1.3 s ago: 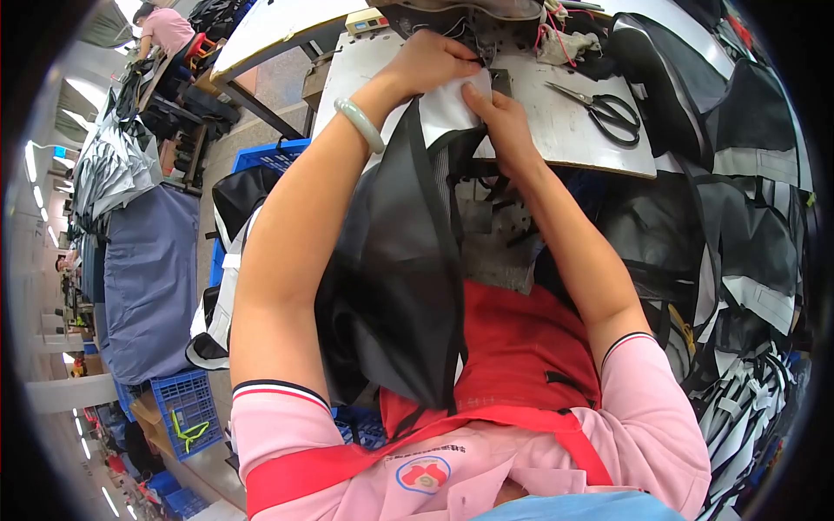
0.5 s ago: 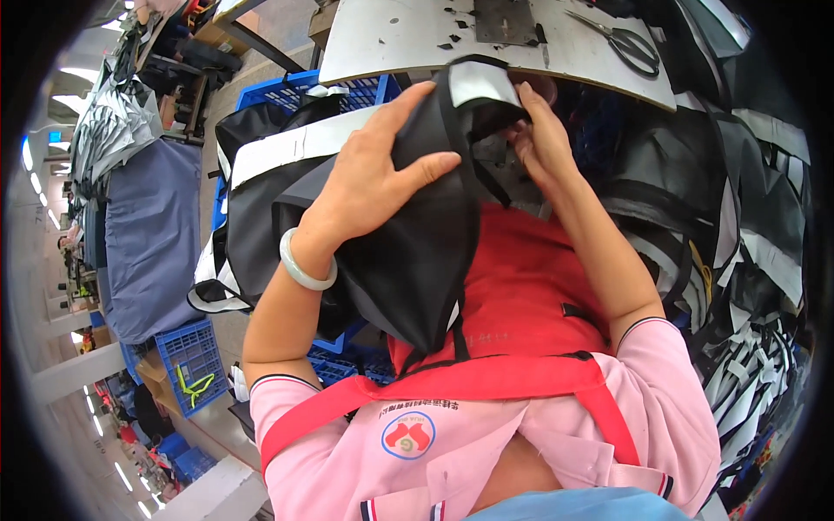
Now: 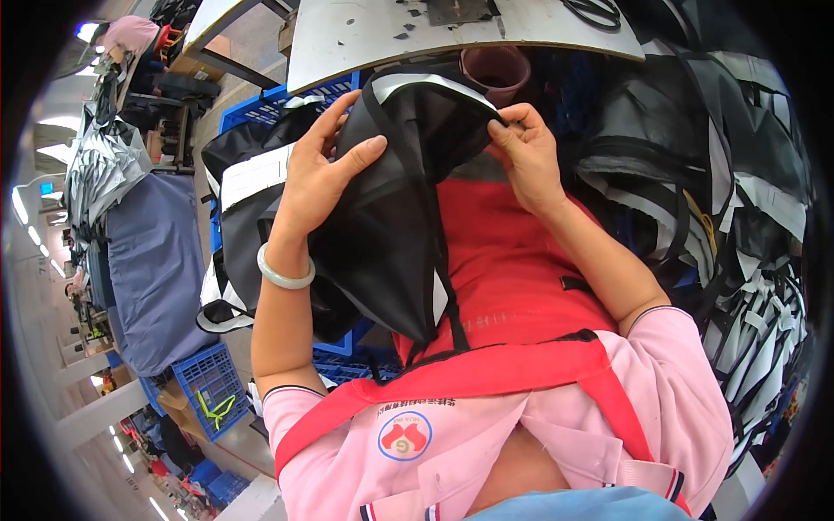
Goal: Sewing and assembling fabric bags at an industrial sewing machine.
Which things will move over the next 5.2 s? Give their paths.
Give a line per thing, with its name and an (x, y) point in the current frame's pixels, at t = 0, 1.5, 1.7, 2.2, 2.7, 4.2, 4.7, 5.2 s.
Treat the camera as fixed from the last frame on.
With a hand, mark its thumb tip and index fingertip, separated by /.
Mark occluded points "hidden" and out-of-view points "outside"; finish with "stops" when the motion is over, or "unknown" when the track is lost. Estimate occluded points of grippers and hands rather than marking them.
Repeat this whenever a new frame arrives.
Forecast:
black and grey fabric bag shell: (384, 221) (358, 232) (359, 217) (385, 147) (396, 132) (389, 143) (400, 133) (401, 152)
left hand: (384, 143)/(361, 96) (411, 89)/(406, 88) (397, 71)/(395, 72) outside outside outside outside outside
right hand: (495, 124)/(495, 105) (407, 150)/(415, 109) (393, 137)/(388, 108) (423, 20)/(419, 17) (437, 3)/(441, 4) (425, 31)/(423, 28) (436, 4)/(434, 1) (442, 27)/(439, 25)

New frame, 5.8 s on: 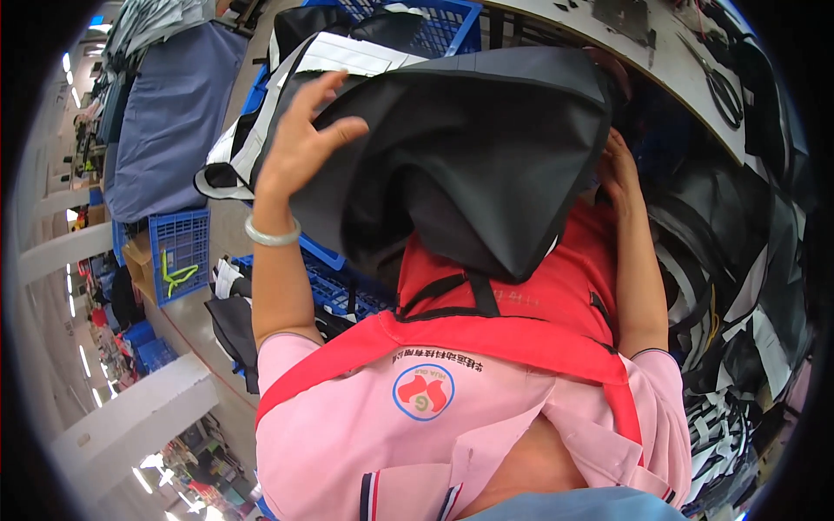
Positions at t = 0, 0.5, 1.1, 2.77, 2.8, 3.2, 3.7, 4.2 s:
black and grey fabric bag shell: (463, 156) (396, 162) (412, 142) (598, 120) (605, 112) (645, 112) (619, 93) (606, 79)
left hand: (362, 125)/(341, 78) (501, 218)/(503, 188) (499, 218)/(508, 201) (515, 3)/(491, 5) outside (667, 40)/(642, 16) (640, 20)/(633, 17) outside
right hand: (604, 129)/(601, 125) (655, 116)/(652, 99) (508, 210)/(491, 182) (632, 222)/(629, 205) (661, 210)/(656, 196) (699, 136)/(694, 135) (677, 48)/(672, 53) (658, 11)/(660, 29)

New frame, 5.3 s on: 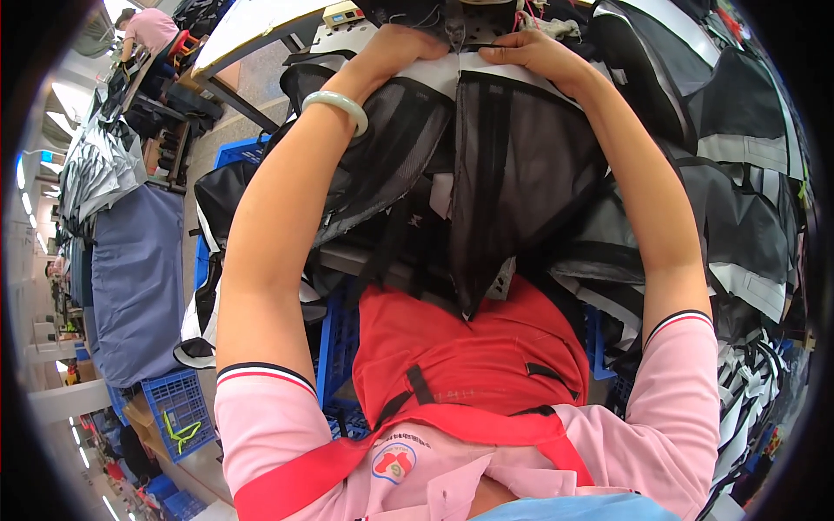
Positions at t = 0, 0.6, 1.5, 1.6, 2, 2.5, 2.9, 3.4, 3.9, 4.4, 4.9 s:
black and grey fabric bag shell: (469, 163) (471, 175) (447, 223) (448, 226) (420, 255) (350, 220) (381, 264) (509, 309) (384, 380) (596, 382) (602, 326)
black and grey fabric bag shell with logo: (206, 306) (206, 306) (206, 306) (206, 306) (206, 306) (206, 306) (206, 306) (206, 306) outside (301, 493) (326, 390)
left hand: (446, 52)/(444, 49) (405, 45)/(407, 43) (415, 191)/(420, 186) (419, 197)/(424, 191) (445, 227)/(451, 219) (507, 306)/(509, 296) (537, 390)/(537, 386) (358, 316)/(344, 318) outside (502, 425)/(498, 410) (404, 242)/(428, 174)
right hand: (480, 54)/(482, 57) (495, 55)/(495, 61) (551, 272)/(540, 250) (556, 292)/(543, 269) (466, 238)/(465, 228) (522, 180)/(528, 186) (461, 208)/(427, 163) (702, 258)/(686, 208) outside/(657, 479) (592, 344)/(589, 327) (564, 180)/(578, 171)

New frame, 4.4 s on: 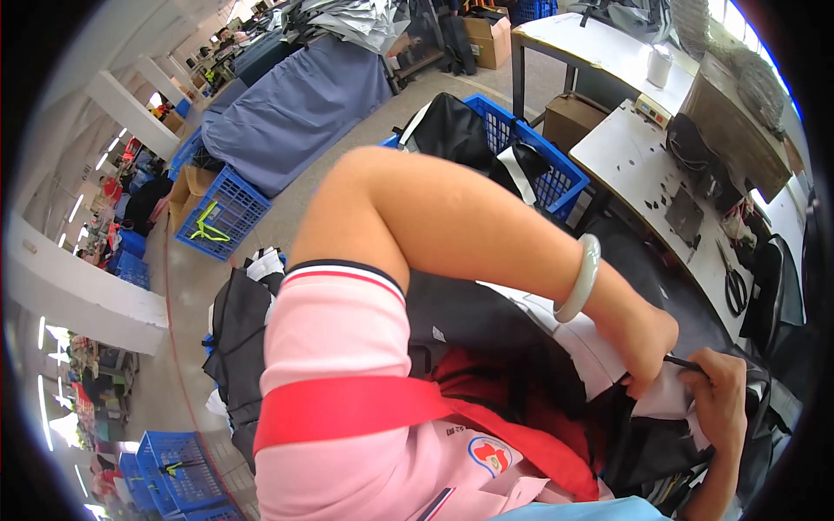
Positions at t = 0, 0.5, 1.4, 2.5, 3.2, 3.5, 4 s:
black and grey fabric bag shell: (678, 417) (703, 377) (695, 342) (700, 344) (708, 342) (754, 357) (796, 323)
black and grey fabric bag shell with logo: (502, 326) (648, 266) (651, 236) (628, 294) (605, 352) stops
left hand: (632, 398)/(630, 390) (679, 247)/(700, 232) (690, 195)/(686, 199) (645, 295)/(642, 289) (717, 292)/(714, 283) (794, 275)/(791, 257) unknown
right hand: (693, 385)/(699, 371) (731, 286)/(734, 291) (715, 227)/(712, 236) (745, 274)/(744, 268) (667, 434)/(669, 430) (718, 459)/(706, 475) unknown

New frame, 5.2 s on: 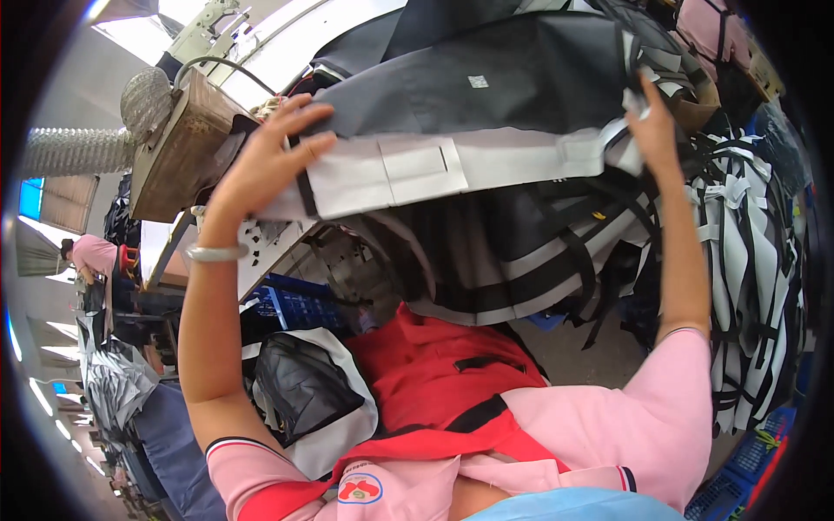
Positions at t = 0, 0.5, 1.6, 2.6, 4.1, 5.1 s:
black and grey fabric bag shell: (469, 111) (524, 114) (507, 110) (492, 118) stops
black and grey fabric bag shell with logo: (310, 397) (310, 397) (310, 397) (310, 397) (303, 434) (303, 351)
left hand: (324, 146)/(325, 109) (477, 189)/(487, 157) (463, 191)/(475, 149) (240, 433)/(231, 412) (242, 360)/(246, 353) (259, 242)/(264, 238)
right hand: (630, 111)/(638, 69) (612, 53)/(603, 30) (557, 67)/(544, 42) (409, 182)/(385, 173) (297, 385)/(292, 376) (282, 223)/(292, 211)

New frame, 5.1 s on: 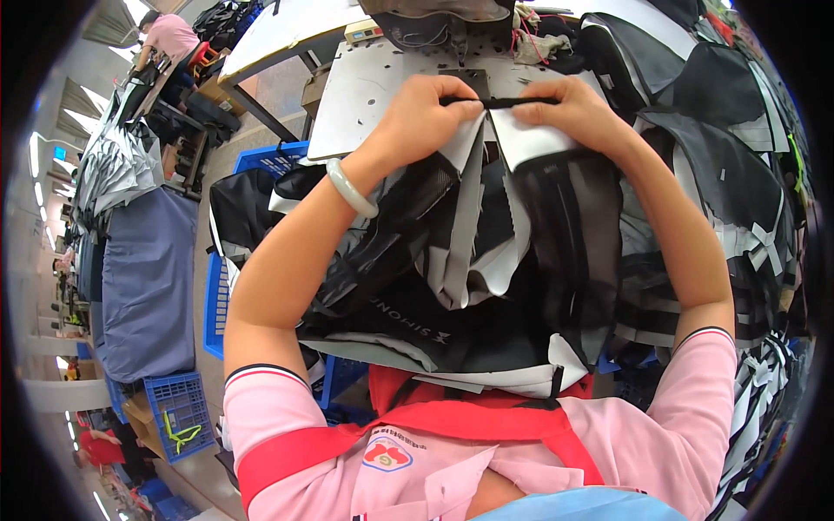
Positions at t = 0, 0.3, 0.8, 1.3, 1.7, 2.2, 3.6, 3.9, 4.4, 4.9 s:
black and grey fabric bag shell with logo: (463, 267) (462, 258) (463, 252) (468, 248) (470, 246) (467, 242) (434, 279) (439, 268) (446, 258) (650, 298)
black and grey fabric bag shell: (245, 228) (245, 228) (245, 228) (245, 228) (245, 228) (245, 228) (245, 228) (246, 332) (254, 314) (263, 451)
left hand: (475, 111)/(472, 110) (456, 81)/(456, 79) (457, 75)/(455, 74) (455, 70)/(452, 69) (457, 66)/(457, 64) (436, 53)/(437, 50) (324, 342)/(321, 340) (303, 322)/(303, 315) (293, 304)/(293, 301) (413, 486)/(411, 490)
right hand: (520, 117)/(521, 112) (493, 85)/(493, 80) (487, 78)/(488, 75) (486, 73)/(485, 68) (489, 70)/(488, 67) (514, 59)/(513, 65) (492, 287)/(480, 276) (563, 325)/(537, 303) (588, 345)/(582, 332) unknown

